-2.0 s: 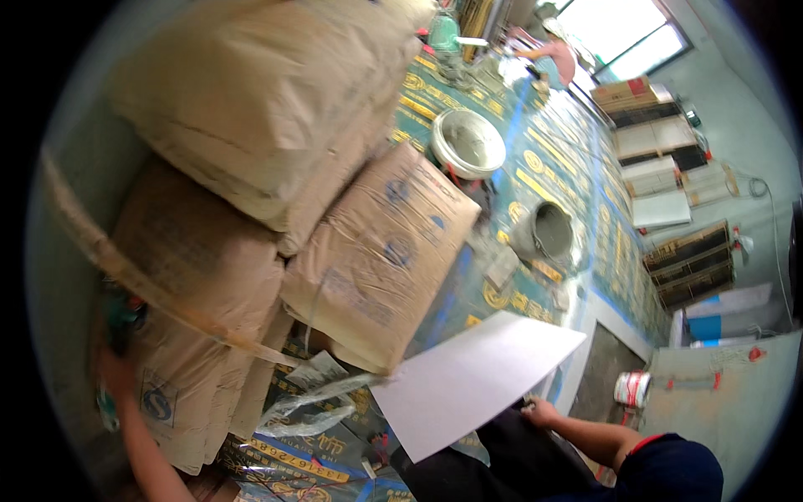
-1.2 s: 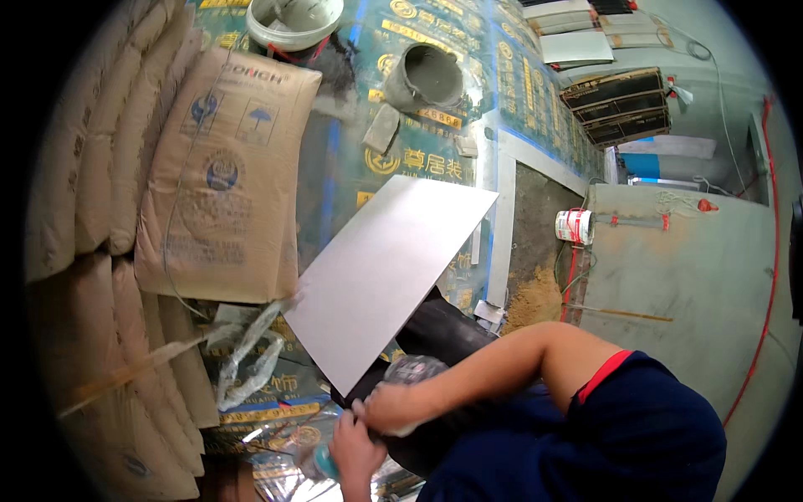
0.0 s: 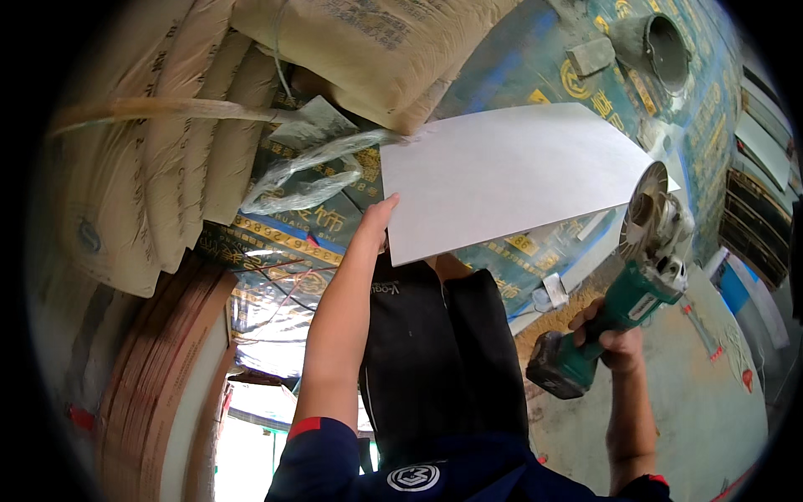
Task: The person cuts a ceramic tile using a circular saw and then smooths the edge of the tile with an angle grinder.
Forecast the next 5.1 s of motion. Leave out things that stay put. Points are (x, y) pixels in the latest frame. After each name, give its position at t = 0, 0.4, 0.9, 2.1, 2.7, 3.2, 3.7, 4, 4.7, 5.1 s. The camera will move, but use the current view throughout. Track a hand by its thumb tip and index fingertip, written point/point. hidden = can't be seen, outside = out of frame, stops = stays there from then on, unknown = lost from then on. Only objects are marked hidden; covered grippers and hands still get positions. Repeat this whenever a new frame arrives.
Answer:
teal cordless angle grinder: (624, 299) (562, 335) (525, 331) (462, 323) (523, 326) (464, 314) (479, 334) (479, 341) (452, 343) (481, 334)
left hand: (399, 194)/(404, 202) (395, 186)/(404, 191) (398, 183)/(407, 186) (398, 179)/(407, 183) (398, 180)/(407, 182) (399, 179)/(409, 182) (397, 181)/(407, 183) (403, 190)/(410, 190) (405, 196)/(404, 192) (404, 195)/(403, 192)
right hand: (604, 342)/(589, 312) (532, 360)/(534, 346) (488, 347)/(497, 340) (449, 344)/(463, 325) (481, 347)/(492, 337) (455, 338)/(465, 319) (454, 360)/(472, 346) (452, 375)/(477, 360) (432, 374)/(461, 360) (454, 367)/(478, 359)

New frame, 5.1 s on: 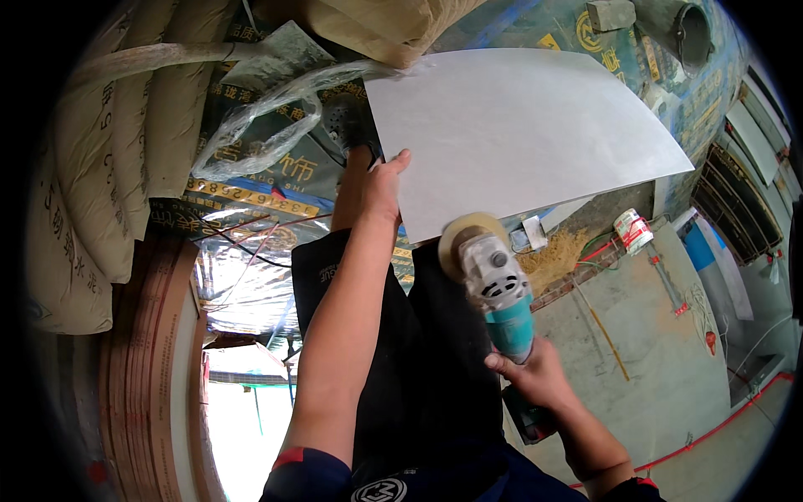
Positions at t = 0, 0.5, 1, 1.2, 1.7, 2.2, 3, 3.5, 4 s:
teal cordless angle grinder: (507, 320) (507, 319) (587, 290) (602, 284) (604, 273) (656, 250) (689, 234) (666, 239) (672, 232)
left hand: (410, 150)/(403, 144) (394, 150)/(402, 146) (388, 155)/(398, 155) (387, 157)/(395, 156) (373, 158)/(388, 161) (362, 163)/(373, 163) unknown
right hand: (485, 362)/(500, 344) (490, 359)/(506, 331) (567, 322)/(573, 324) (584, 313)/(586, 316) (593, 306)/(589, 291) (647, 268)/(639, 271) (685, 233)/(677, 247) (657, 254)/(649, 253) (665, 234)/(657, 244)

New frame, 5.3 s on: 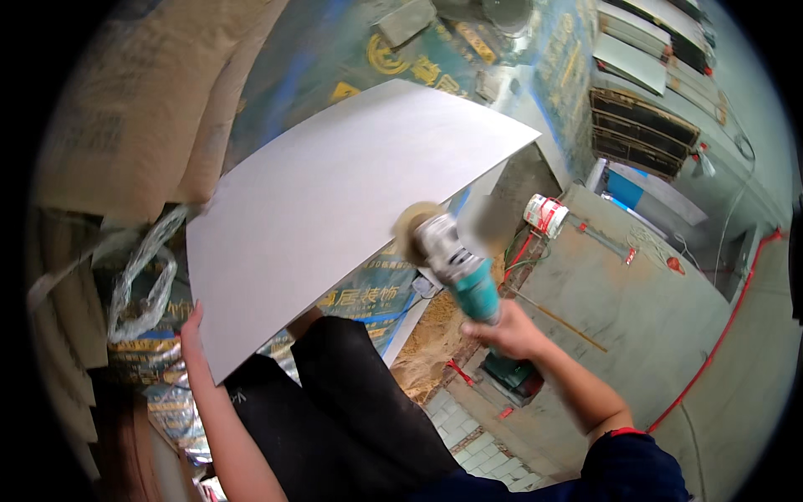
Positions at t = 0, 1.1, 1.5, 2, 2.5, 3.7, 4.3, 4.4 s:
large white ceramic tile: (333, 203) (308, 216) (275, 228) (248, 234) (270, 225) (284, 218) stops
teal cordless angle grinder: (474, 291) (402, 360) (334, 417) (319, 406) (342, 388) (334, 383) stops
left hand: (200, 298)/(218, 293) (208, 284)/(218, 274) (201, 288)/(210, 274) (191, 282)/(196, 273) (195, 279)/(206, 271) stops
right hand: (466, 330)/(472, 326) (386, 402)/(408, 399) (323, 458)/(344, 428) (311, 449)/(326, 417) (328, 427)/(340, 407) (325, 415)/(329, 390) stops

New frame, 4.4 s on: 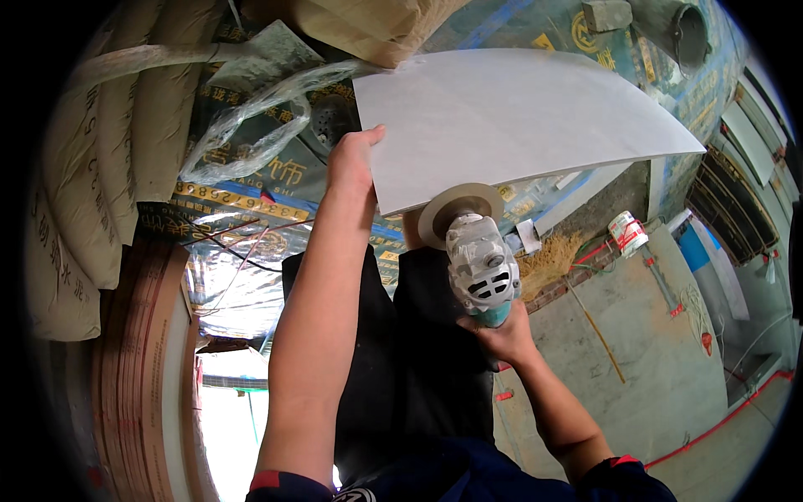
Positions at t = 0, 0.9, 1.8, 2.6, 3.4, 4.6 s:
large white ceramic tile: (512, 120) (519, 123) (514, 117) (563, 100) (547, 88) (544, 82)
teal cordless angle grinder: (488, 291) (464, 294) (482, 282) (644, 230) (660, 204) (668, 202)
left hand: (383, 127)/(391, 129) (383, 125)/(392, 132) (360, 128)/(370, 137) (387, 190)/(352, 153) (342, 196)/(359, 144) (331, 190)/(350, 147)
right hand: (462, 322)/(471, 301) (455, 327)/(464, 301) (467, 312)/(483, 281) (628, 237)/(624, 240) (650, 218)/(648, 221) (658, 214)/(655, 213)

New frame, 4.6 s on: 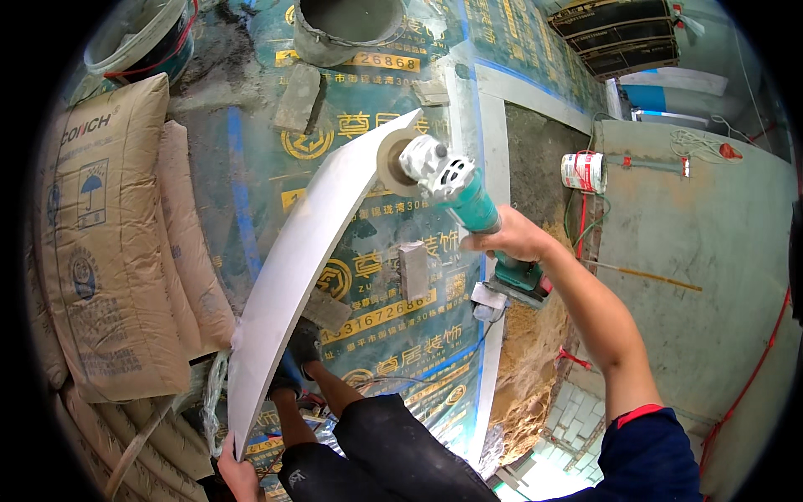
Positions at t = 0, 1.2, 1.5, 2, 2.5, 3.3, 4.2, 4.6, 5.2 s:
large white ceramic tile: (305, 245) (304, 250) (304, 250) (306, 249) (306, 249) (298, 243) (304, 270) (265, 307) (245, 351)
teal cordless angle grinder: (474, 211) (485, 195) (478, 197) (474, 211) (460, 241) (468, 211) (536, 223) (380, 316) (102, 309)
left hand: (236, 461)/(230, 435) (238, 460)/(231, 434) (236, 460)/(231, 434) (239, 462)/(229, 434) (238, 462)/(229, 434) (235, 460)/(226, 432) (250, 443)/(240, 422) (255, 432)/(247, 420) (274, 422)/(265, 414)
right hand: (469, 246)/(476, 240) (471, 223)/(480, 220) (469, 232)/(478, 229) (465, 250)/(474, 243) (459, 273)/(463, 260) (456, 247)/(469, 246) (535, 216)/(524, 223) (404, 342)/(375, 331) (83, 299)/(93, 300)

